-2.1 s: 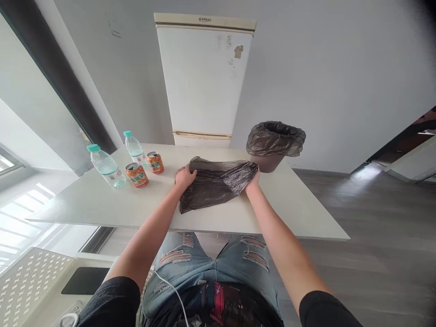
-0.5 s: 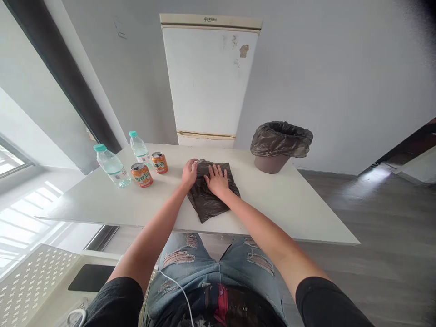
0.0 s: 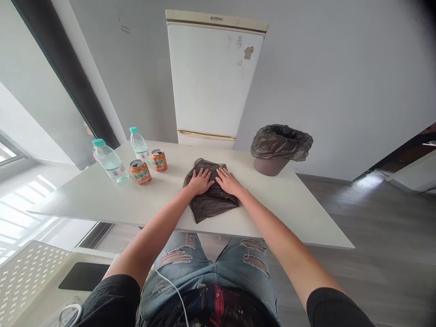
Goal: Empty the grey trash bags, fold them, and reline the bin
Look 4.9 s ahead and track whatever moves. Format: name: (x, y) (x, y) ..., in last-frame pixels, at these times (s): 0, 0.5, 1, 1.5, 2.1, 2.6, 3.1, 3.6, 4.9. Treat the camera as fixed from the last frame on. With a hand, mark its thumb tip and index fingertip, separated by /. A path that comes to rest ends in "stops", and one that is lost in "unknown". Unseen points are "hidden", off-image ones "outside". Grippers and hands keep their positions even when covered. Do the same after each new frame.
grey plastic trash bag: (211, 193) (210, 192) (209, 193) (209, 190) (210, 187) (211, 190) (207, 179) (206, 179) (203, 186)
left hand: (213, 181)/(213, 172) (213, 179)/(216, 171) (216, 184)/(216, 174) (194, 174)/(203, 176) (187, 184)/(190, 186) (189, 197)/(194, 192) (187, 172)/(186, 174) (185, 174)/(185, 173) (184, 169)/(189, 170)
right hand: (217, 176)/(217, 168) (219, 179)/(216, 172) (218, 179)/(215, 171) (231, 179)/(227, 181) (235, 193)/(230, 191) (233, 188)/(232, 190) (230, 177)/(230, 178) (229, 177)/(233, 175) (220, 178)/(222, 179)

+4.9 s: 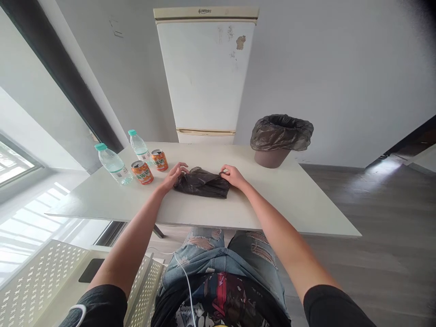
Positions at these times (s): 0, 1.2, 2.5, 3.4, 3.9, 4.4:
left hand: (182, 168)/(188, 168) (188, 171)/(190, 165) (207, 179)/(210, 172) (192, 172)/(191, 166) (188, 171)/(188, 168) (194, 171)/(196, 167)
right hand: (219, 175)/(221, 175) (211, 186)/(208, 176) (208, 178)/(210, 170) (218, 174)/(223, 164) (219, 171)/(227, 178) (215, 179)/(219, 179)

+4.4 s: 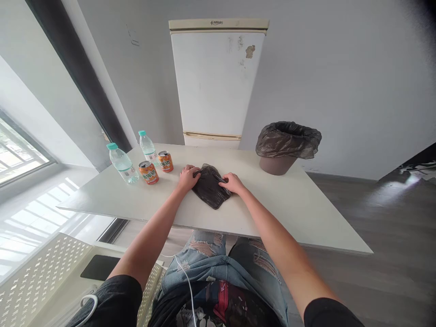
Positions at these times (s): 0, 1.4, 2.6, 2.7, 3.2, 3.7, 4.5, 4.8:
grey plastic trash bag: (211, 186) (215, 177) (215, 180) (214, 180) (212, 178) (215, 175) (209, 183) (213, 180)
left hand: (199, 174)/(201, 170) (206, 173)/(205, 166) (204, 175)/(204, 168) (203, 174)/(204, 169) (200, 165)/(200, 166) (206, 174)/(201, 166) (204, 171)/(199, 161) (209, 177)/(210, 174)
right hand: (219, 183)/(223, 183) (222, 171)/(230, 174) (223, 177)/(222, 170) (223, 175)/(222, 173) (224, 169)/(225, 170) (224, 174)/(228, 169) (217, 184)/(218, 180) (222, 174)/(221, 173)

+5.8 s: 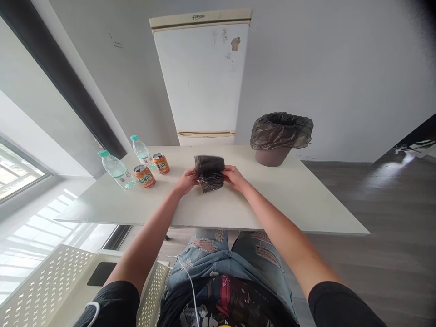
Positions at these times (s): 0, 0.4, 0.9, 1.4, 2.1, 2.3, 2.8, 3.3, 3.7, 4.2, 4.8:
grey plastic trash bag: (210, 173) (210, 178) (210, 176) (210, 174) (211, 175) (211, 175) (211, 175) (211, 175) (211, 176) (211, 177) (207, 184)
left hand: (202, 174)/(204, 170) (206, 177)/(204, 171) (208, 178)/(208, 173) (205, 176)/(206, 171) (207, 178)/(207, 172) (206, 177)/(207, 172) (206, 177)/(207, 173) (206, 177)/(207, 174) (206, 178)/(208, 174) (207, 178)/(207, 176) (209, 179)/(211, 177)
right hand: (219, 172)/(216, 171) (217, 173)/(216, 170) (216, 173)/(215, 168) (217, 175)/(216, 170) (214, 177)/(212, 169) (214, 177)/(213, 171) (214, 177)/(213, 172) (214, 177)/(214, 173) (214, 177)/(214, 173) (212, 177)/(214, 174) (210, 180)/(211, 177)

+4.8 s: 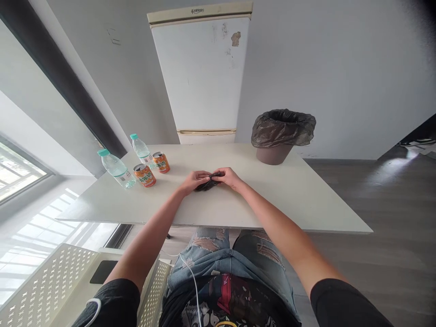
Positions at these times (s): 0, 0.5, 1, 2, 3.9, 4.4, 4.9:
grey plastic trash bag: (208, 183) (211, 178) (223, 172) (321, 190) (289, 198) stops
clear water bottle with teal cap: (116, 169) (116, 169) (116, 169) (116, 169) (116, 169) (118, 173) (91, 163)
right hand: (211, 178)/(212, 175) (214, 170)/(215, 172) (227, 163)/(228, 162) (315, 178)/(310, 175) (92, 165)/(90, 158) (101, 163)/(103, 161) (98, 154)/(89, 151)

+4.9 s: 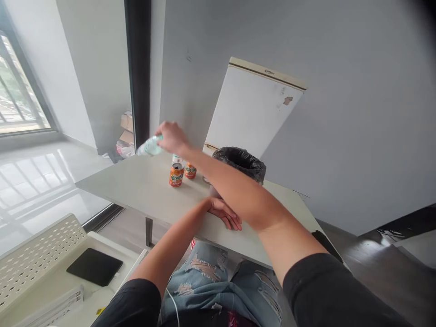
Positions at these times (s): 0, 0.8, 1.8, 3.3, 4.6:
clear water bottle with teal cap: (150, 146) (241, 157) hidden (247, 173) hidden
clear water bottle with teal cap: (177, 158) (177, 158) (179, 152) (235, 167) (235, 167)
orange soda can: (176, 174) (176, 174) (176, 174) (176, 174) (241, 153)
right hand: (162, 142)/(155, 136) (235, 159)/(237, 154) (181, 140)/(178, 132) (213, 148)/(210, 146) (239, 149)/(242, 143)

